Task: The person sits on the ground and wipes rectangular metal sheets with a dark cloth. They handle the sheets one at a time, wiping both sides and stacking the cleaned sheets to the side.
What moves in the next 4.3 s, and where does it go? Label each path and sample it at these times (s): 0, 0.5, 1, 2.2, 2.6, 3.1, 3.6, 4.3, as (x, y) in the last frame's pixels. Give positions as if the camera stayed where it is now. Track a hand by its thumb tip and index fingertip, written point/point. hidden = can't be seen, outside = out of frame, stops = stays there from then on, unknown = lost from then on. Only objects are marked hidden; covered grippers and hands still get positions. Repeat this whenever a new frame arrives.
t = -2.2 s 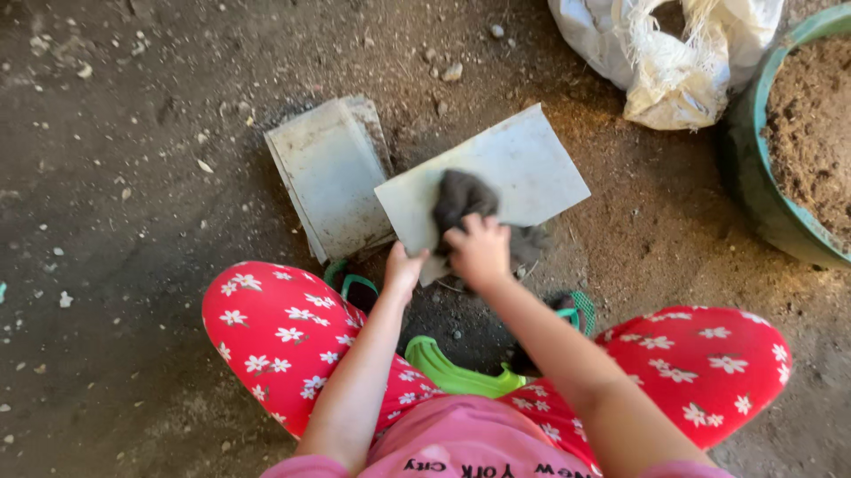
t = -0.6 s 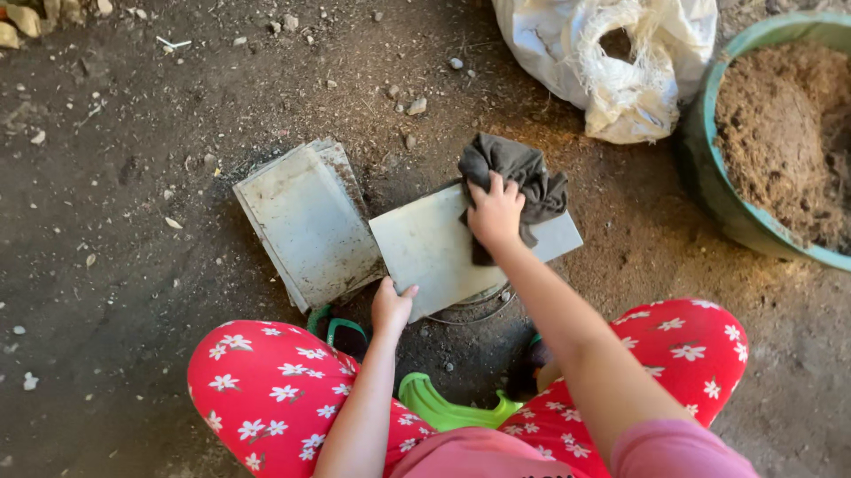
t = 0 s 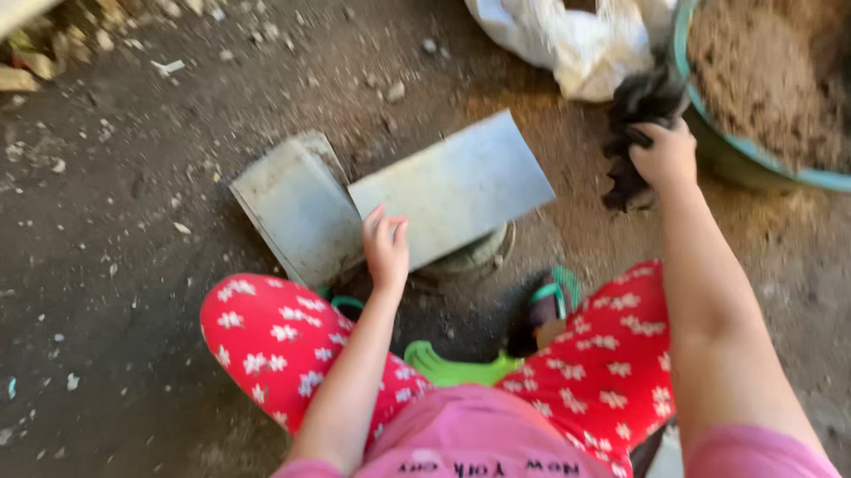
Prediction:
dark cloth: (638, 133) (579, 108) (628, 138) (541, 167) (521, 103) (528, 106) (549, 158) (460, 193)
rectangular metal sheet: (452, 190) (459, 190) (459, 190) (456, 194) (452, 168) (432, 178) (411, 130) (346, 67)
left hand: (402, 228)/(392, 221) (536, 103)/(560, 119) (417, 16)/(407, 10) (389, 221)/(395, 224) (390, 188)/(389, 179) (351, 209)/(350, 203) (341, 206)/(334, 204) (328, 202)/(321, 198)
right hand: (629, 143)/(629, 119) (598, 133)/(592, 91) (629, 120)/(632, 88) (532, 179)/(521, 158) (522, 104)/(513, 62) (531, 130)/(519, 107) (587, 124)/(566, 113) (461, 172)/(464, 132)

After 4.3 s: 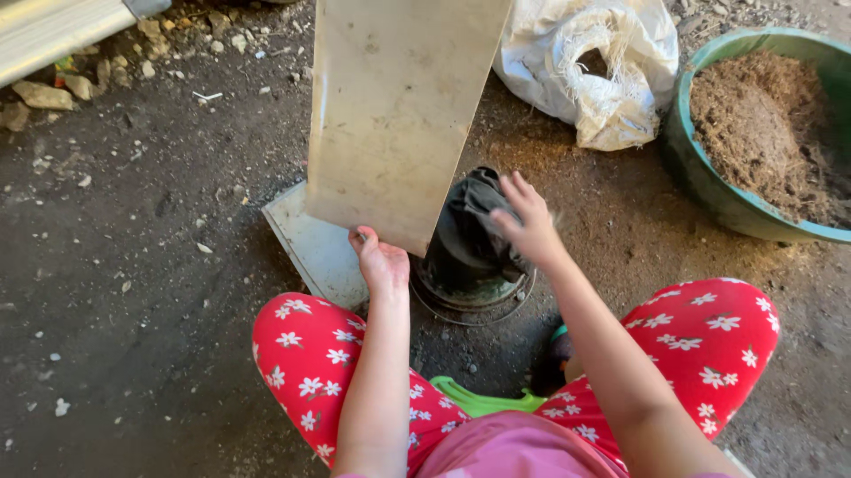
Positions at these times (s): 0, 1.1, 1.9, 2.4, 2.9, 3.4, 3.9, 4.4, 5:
rectangular metal sheet: (396, 106) (438, 130) (442, 135) (671, 198) outside outside hidden hidden hidden
left hand: (364, 228)/(357, 224) (381, 232)/(381, 223) (384, 232)/(385, 226) (494, 255)/(495, 217) (432, 222)/(443, 212) (469, 211)/(465, 210) (543, 192)/(530, 174) (567, 213)/(550, 197) (568, 213)/(556, 193)
right hand: (507, 203)/(507, 168) (625, 255)/(638, 243) (597, 230)/(570, 201) (707, 277)/(720, 249) outside outside (609, 170)/(542, 163) (603, 202)/(565, 190) (642, 218)/(574, 192)

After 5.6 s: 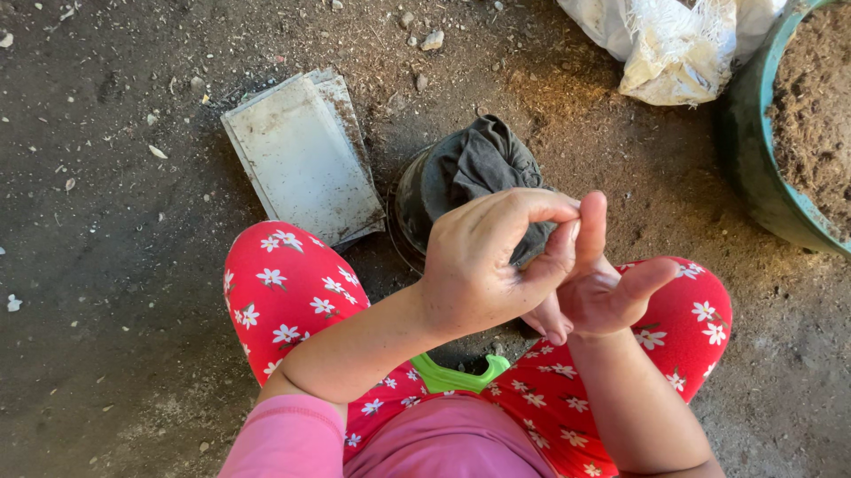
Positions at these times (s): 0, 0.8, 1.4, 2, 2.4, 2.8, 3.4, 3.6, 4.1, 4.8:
rectangular metal sheet: (300, 159) (300, 159) (300, 159) (300, 159) (300, 159) (300, 159) (300, 161) (299, 158) (269, 36) (276, 63)
left hand: (574, 231)/(563, 215) (588, 243)/(580, 226) (576, 224)/(575, 212) (333, 114)/(332, 110) (306, 192)/(302, 185) (369, 213)/(373, 210) (357, 205)/(364, 212) (353, 201)/(339, 222) (218, 92)/(199, 73) (201, 108)/(193, 96)
right hand: (683, 271)/(593, 198) (682, 241)/(601, 217) (694, 244)/(599, 207) (533, 173)/(526, 168) (532, 166)/(531, 164) (543, 164)/(532, 164) (486, 215)/(496, 162) (472, 227)/(478, 171) (459, 214)/(467, 159) (506, 174)/(505, 151)

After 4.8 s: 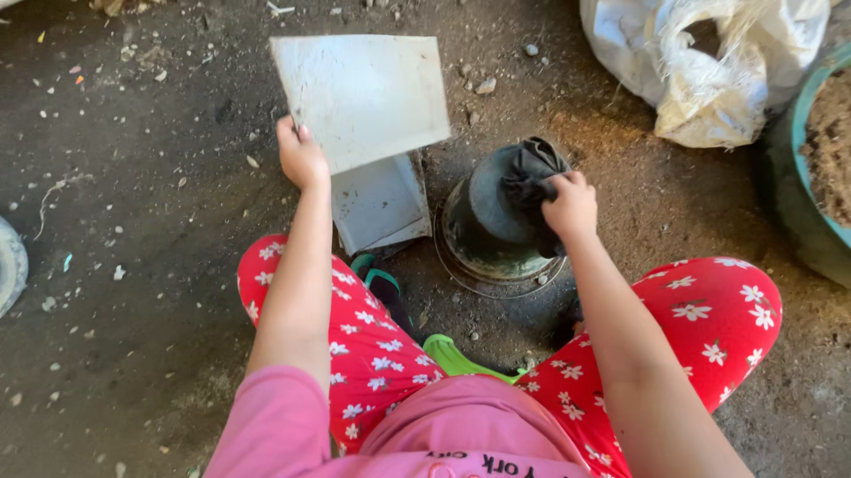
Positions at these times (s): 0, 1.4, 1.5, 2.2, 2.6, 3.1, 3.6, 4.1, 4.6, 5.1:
dark cloth: (539, 183) (659, 182) (638, 159) (655, 217) (635, 182) (550, 191) (550, 191) (550, 191) (550, 191) (501, 193)
rectangular metal sheet: (364, 98) (513, 210) (514, 211) (505, 202) (506, 197) (494, 197) (498, 198) (500, 197) (501, 196) (511, 194)
left hand: (302, 129)/(297, 120) (427, 239)/(425, 234) (427, 235)/(424, 230) (417, 228)/(411, 223) (437, 219)/(406, 199) (440, 201)/(426, 179) (451, 211)/(441, 191) (453, 212)/(445, 194) (457, 214)/(447, 194) (440, 220)/(437, 215)
right hand: (548, 200)/(548, 180) (630, 165)/(645, 148) (620, 151)/(622, 115) (639, 217)/(631, 199) (632, 202)/(624, 144) (624, 156)/(625, 153) (656, 148)/(668, 144) (661, 149)/(669, 139) (653, 143)/(644, 125) (479, 224)/(472, 198)

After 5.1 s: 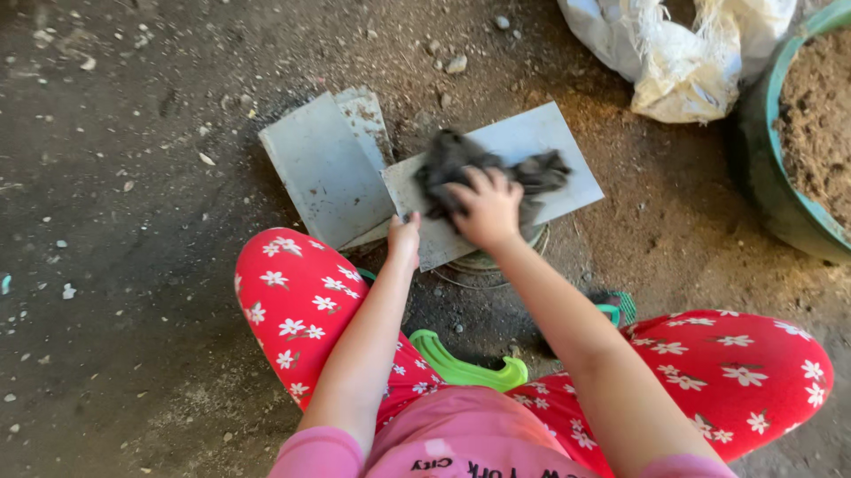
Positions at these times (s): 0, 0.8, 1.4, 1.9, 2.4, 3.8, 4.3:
dark cloth: (481, 183) (695, 140) (755, 119) (744, 115) (664, 141) (460, 197) (621, 193)
rectangular metal sheet: (492, 183) (497, 181) (497, 181) (469, 211) (468, 210) (480, 188) (477, 193)
left hand: (418, 210)/(414, 204) (512, 291)/(512, 291) (607, 26)/(612, 0) (488, 146)/(471, 97) (420, 181)/(375, 177) (386, 211)/(384, 222) (388, 205)/(384, 215)
right hand: (459, 215)/(451, 188) (719, 118)/(733, 88) (705, 132)/(706, 91) (699, 140)/(763, 70) (649, 142)/(662, 90) (432, 235)/(422, 199) (616, 189)/(618, 162)

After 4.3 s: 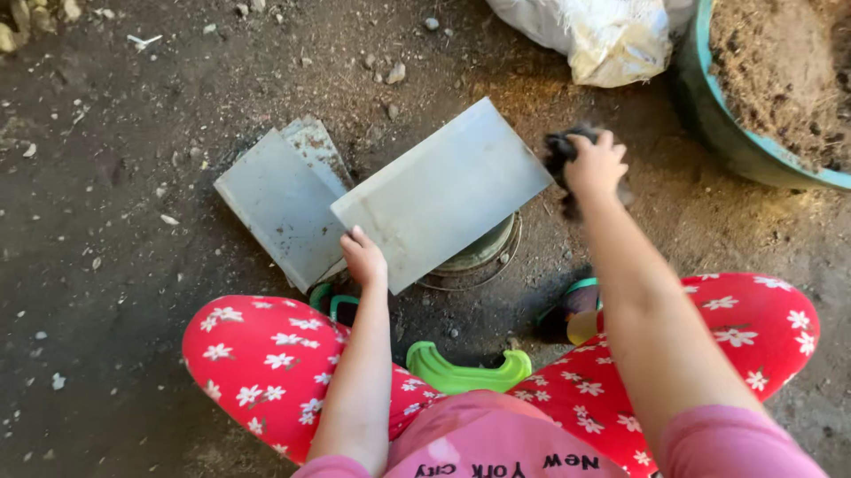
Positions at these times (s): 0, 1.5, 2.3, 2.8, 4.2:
dark cloth: (574, 166) (539, 202) (530, 148) (455, 184) (571, 132)
rectangular metal sheet: (441, 194) (428, 142) (441, 199) (457, 202) (441, 193)
left hand: (356, 225)/(356, 235) (331, 167)/(327, 154) (360, 226)/(350, 208) (381, 237)/(388, 240) (373, 232)/(372, 244)
right hand: (572, 162)/(568, 136) (531, 184)/(529, 153) (541, 141)/(544, 87) (463, 207)/(458, 178) (550, 160)/(541, 132)

